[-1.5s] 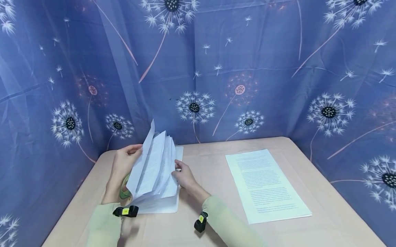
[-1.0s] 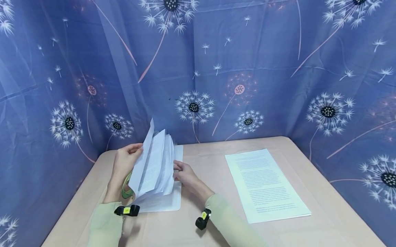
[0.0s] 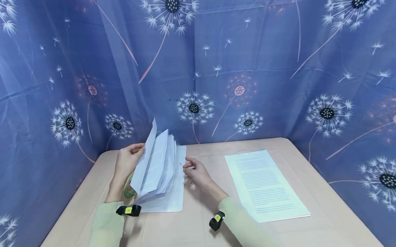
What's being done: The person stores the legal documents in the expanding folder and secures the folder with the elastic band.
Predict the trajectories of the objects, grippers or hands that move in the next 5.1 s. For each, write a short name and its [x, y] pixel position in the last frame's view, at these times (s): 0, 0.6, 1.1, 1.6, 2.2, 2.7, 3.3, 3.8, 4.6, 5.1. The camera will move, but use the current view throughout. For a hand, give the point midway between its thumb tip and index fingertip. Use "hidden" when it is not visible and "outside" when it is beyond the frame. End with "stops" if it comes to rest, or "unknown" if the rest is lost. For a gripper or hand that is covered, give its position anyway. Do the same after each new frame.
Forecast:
right hand: [187, 164] [209, 156] [225, 152] [241, 154] [256, 158] [267, 162] [278, 168] [277, 173] [278, 178] [275, 169]

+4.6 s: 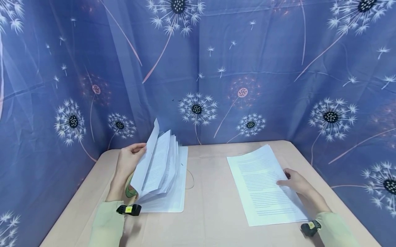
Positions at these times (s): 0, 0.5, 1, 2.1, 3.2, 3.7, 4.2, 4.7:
stack of printed white documents: [265, 185] [263, 183] [259, 178] [243, 168] [219, 163] [212, 164] [203, 165] [199, 164]
right hand: [280, 181] [278, 172] [276, 169] [260, 159] [238, 157] [231, 159] [222, 161] [219, 159]

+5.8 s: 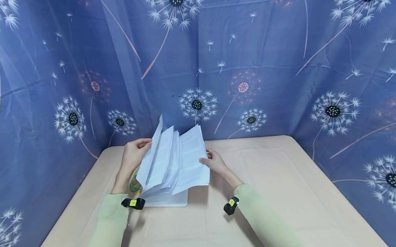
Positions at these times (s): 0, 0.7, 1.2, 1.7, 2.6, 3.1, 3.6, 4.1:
stack of printed white documents: [190, 161] [186, 167] [184, 169] [185, 172] hidden hidden hidden hidden
left hand: [153, 141] [157, 141] [157, 142] [157, 142] [158, 142] [159, 142] [161, 142] [170, 147]
right hand: [203, 154] [191, 157] [186, 158] [191, 162] [186, 164] [185, 166] [183, 169] [194, 163]

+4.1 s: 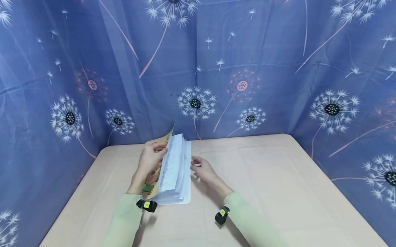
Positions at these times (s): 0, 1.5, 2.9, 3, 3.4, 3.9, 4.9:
left hand: [169, 146] [187, 167] [179, 168] stops
right hand: [193, 162] [200, 167] [195, 172] [193, 170] [187, 166] [180, 166] [177, 168]

